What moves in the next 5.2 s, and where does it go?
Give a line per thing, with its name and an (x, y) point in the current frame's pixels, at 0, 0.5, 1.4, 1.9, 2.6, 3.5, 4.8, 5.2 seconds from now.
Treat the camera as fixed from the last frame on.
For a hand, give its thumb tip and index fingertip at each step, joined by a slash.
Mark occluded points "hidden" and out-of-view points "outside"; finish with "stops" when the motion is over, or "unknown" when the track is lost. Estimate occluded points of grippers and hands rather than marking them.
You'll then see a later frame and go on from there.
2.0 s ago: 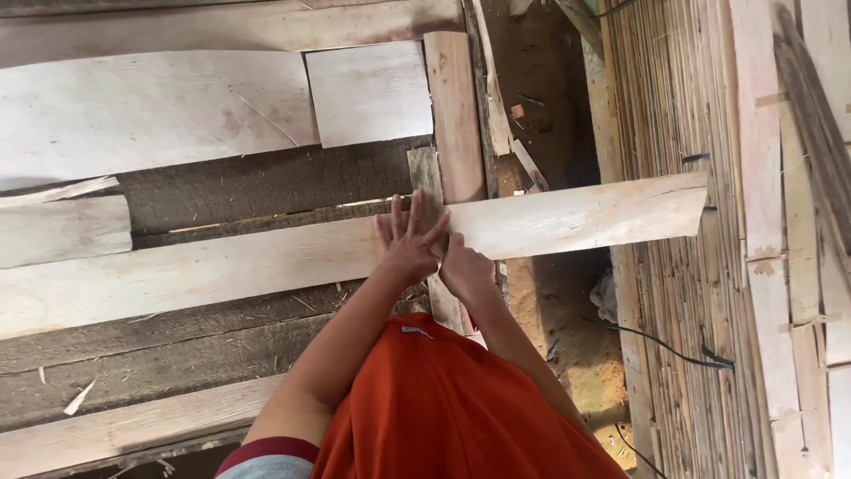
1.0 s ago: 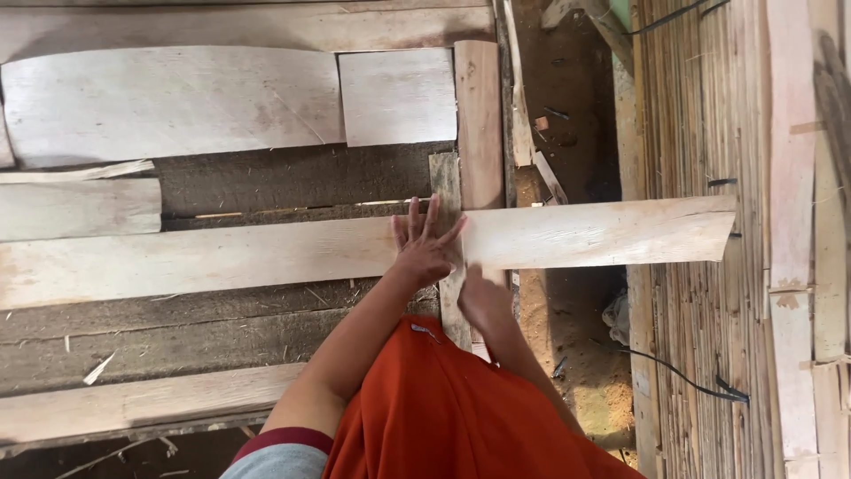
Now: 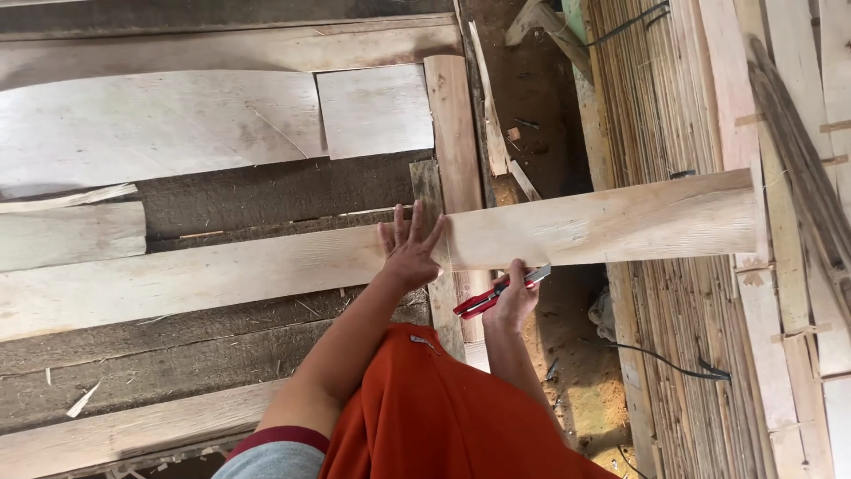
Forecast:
red utility knife: (499, 291) (518, 280) (454, 282) (440, 275) (407, 325) (419, 225) (418, 211) (425, 204)
short tan veneer piece: (601, 225) (663, 177) (399, 167) (325, 211) (169, 260) (287, 202) (285, 196) (289, 194)
grey wooden straightedge slat: (436, 263) (443, 266) (443, 266) (440, 271) (197, 296) stops
left hand: (440, 268)/(445, 216) (435, 269)/(439, 214) (365, 230)/(365, 213) (317, 267)/(314, 253) (262, 298)/(247, 293) (303, 234)/(318, 231) (177, 227)/(158, 213) (179, 226)/(162, 211)
right hand: (517, 260)/(518, 270) (537, 244)/(539, 245) (434, 255)/(434, 244) (429, 286)/(451, 263) (395, 304)/(392, 275) (411, 205)/(413, 183) (395, 189)/(412, 176) (410, 184)/(419, 174)

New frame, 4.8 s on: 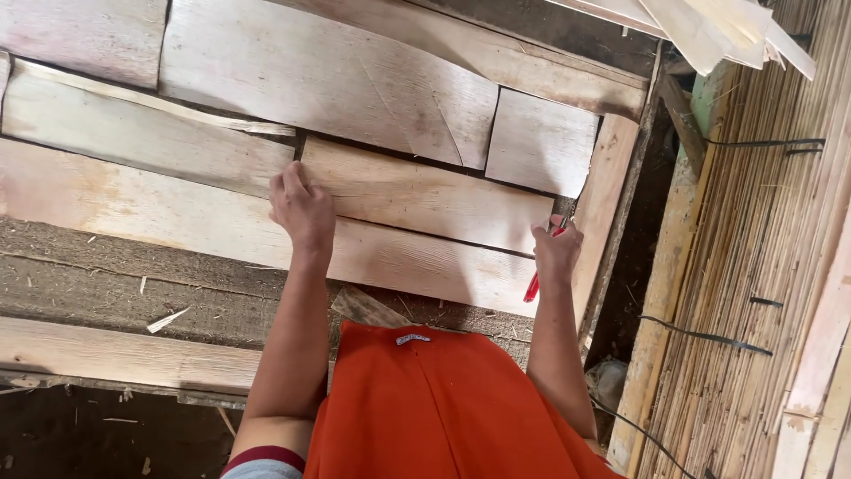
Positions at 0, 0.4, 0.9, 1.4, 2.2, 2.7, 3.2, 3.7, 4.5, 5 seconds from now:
red utility knife: (545, 258) (553, 254) (567, 257) (569, 258) (530, 236) (533, 238) (532, 232) (529, 227) stops
short tan veneer piece: (428, 197) (432, 196) (450, 201) stops
left hand: (314, 187)/(301, 167) (317, 188)/(305, 166) (339, 191)/(325, 170) (356, 195)/(331, 173) (448, 220)/(438, 181) stops
right hand: (533, 231)/(551, 222) (548, 230)/(557, 223) (563, 238)/(570, 226) (560, 236)/(571, 227) (510, 235)/(534, 212) stops

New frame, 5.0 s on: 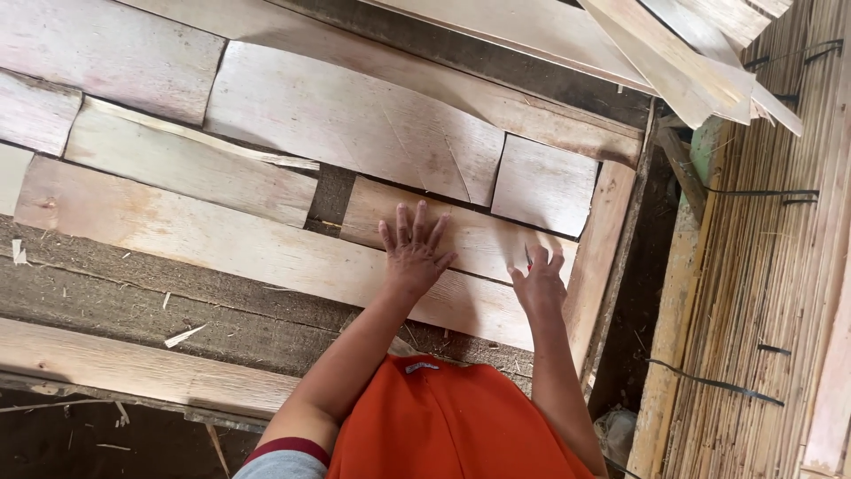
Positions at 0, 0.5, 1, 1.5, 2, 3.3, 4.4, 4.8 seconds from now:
red utility knife: (529, 262) (530, 263) (526, 271) (517, 315) (564, 366) (658, 256) outside outside
left hand: (456, 256)/(447, 215) (453, 256)/(445, 217) (447, 263)/(443, 225) (460, 311)/(456, 272) (540, 363)/(528, 326) (652, 291)/(635, 270) (586, 26)/outside outside
right hand: (512, 270)/(532, 253) (511, 270)/(534, 251) (521, 281)/(531, 261) (515, 326)/(517, 305) (561, 374)/(557, 354) (658, 237)/(655, 238) outside outside

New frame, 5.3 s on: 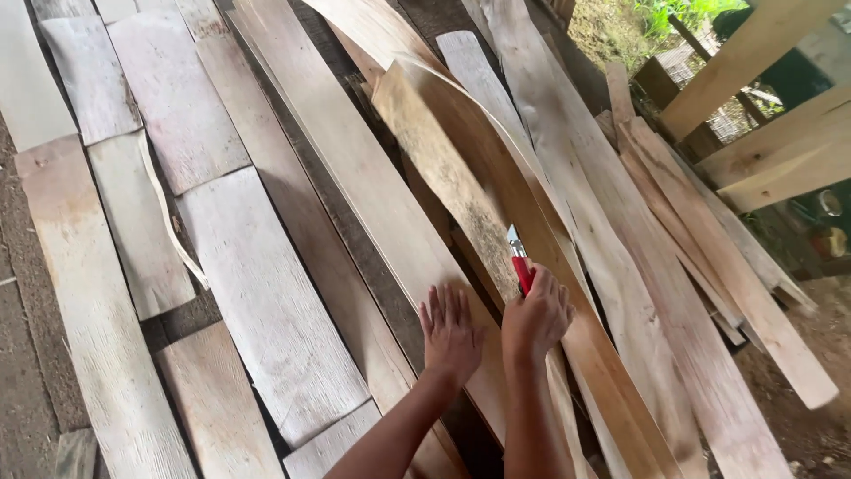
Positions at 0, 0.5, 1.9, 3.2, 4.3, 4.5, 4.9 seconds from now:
red utility knife: (521, 269) (538, 395) outside outside (123, 287) (139, 277) (169, 272)
dark mottled veneer piece: (452, 184) (389, 299) outside outside (14, 239) (52, 239) (53, 228)
left hand: (487, 329)/(463, 293) (390, 327)/(406, 327) outside outside (33, 162)/(2, 126) (56, 169)/(50, 134) (105, 216)/(117, 193)
right hand: (524, 295)/(532, 269) (506, 416)/(516, 398) outside outside (101, 298)/(110, 286) (117, 288)/(127, 277) (153, 280)/(163, 266)

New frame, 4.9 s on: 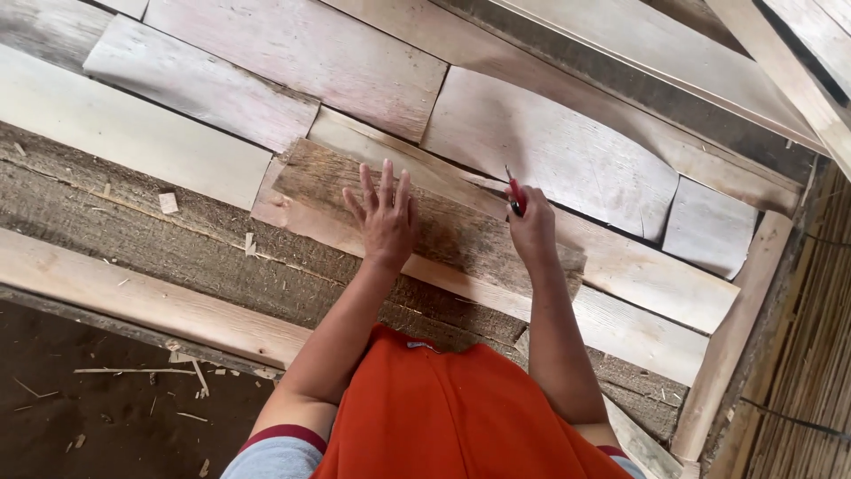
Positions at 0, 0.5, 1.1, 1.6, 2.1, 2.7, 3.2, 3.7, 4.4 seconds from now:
red utility knife: (516, 196) (442, 167) (446, 163) (502, 170) (471, 243) (492, 219) (539, 280) (558, 258) (578, 249)
dark mottled veneer piece: (432, 224) (434, 220) (433, 218) (421, 224) (430, 227) (440, 246) (428, 320) stops
pale greenish veneer piece with split edge: (406, 157) (396, 156) (397, 157) (429, 137) (302, 269) stops
left hand: (413, 200)/(408, 172) (414, 207)/(400, 173) (415, 205)/(398, 172) (376, 197)/(355, 166) (365, 233)/(357, 210) (379, 244)/(385, 230) (464, 260)/(465, 232) (475, 260)/(465, 223) (535, 243)/(532, 226)
right hand: (504, 212)/(506, 195) (438, 189)/(449, 168) (451, 184)/(458, 171) (502, 192)/(510, 175) (465, 267)/(473, 239) (479, 242)/(489, 235) (525, 291)/(534, 285) (552, 270)/(560, 269) (564, 266)/(580, 256)

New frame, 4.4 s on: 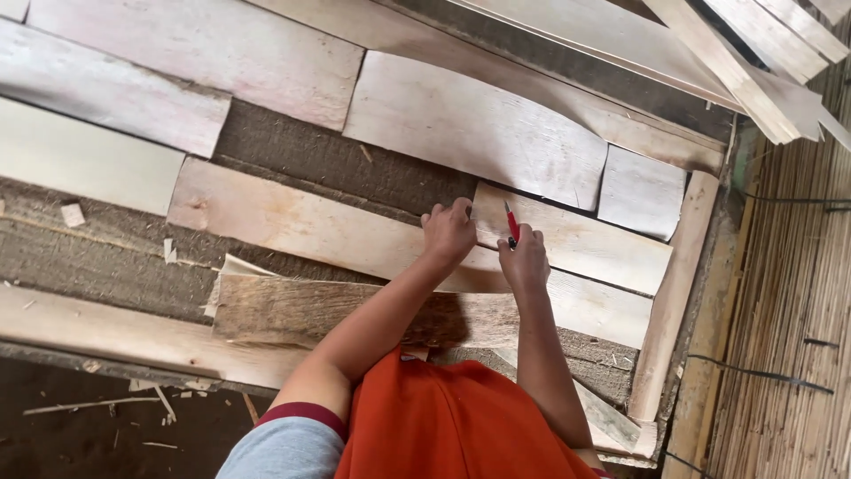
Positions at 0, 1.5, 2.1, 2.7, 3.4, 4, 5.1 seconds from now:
red utility knife: (512, 226) (487, 204) (492, 197) (486, 195) (485, 193) stops
short tan veneer piece: (572, 239) (354, 142) (358, 171) stops
left hand: (473, 225)/(468, 209) (318, 199)/(282, 175) (342, 167)/(320, 140) (349, 169)/(326, 139) (351, 171)/(325, 141) stops
right hand: (499, 245)/(515, 233) (459, 195)/(476, 179) (464, 194)/(481, 176) (462, 196)/(480, 177) stops

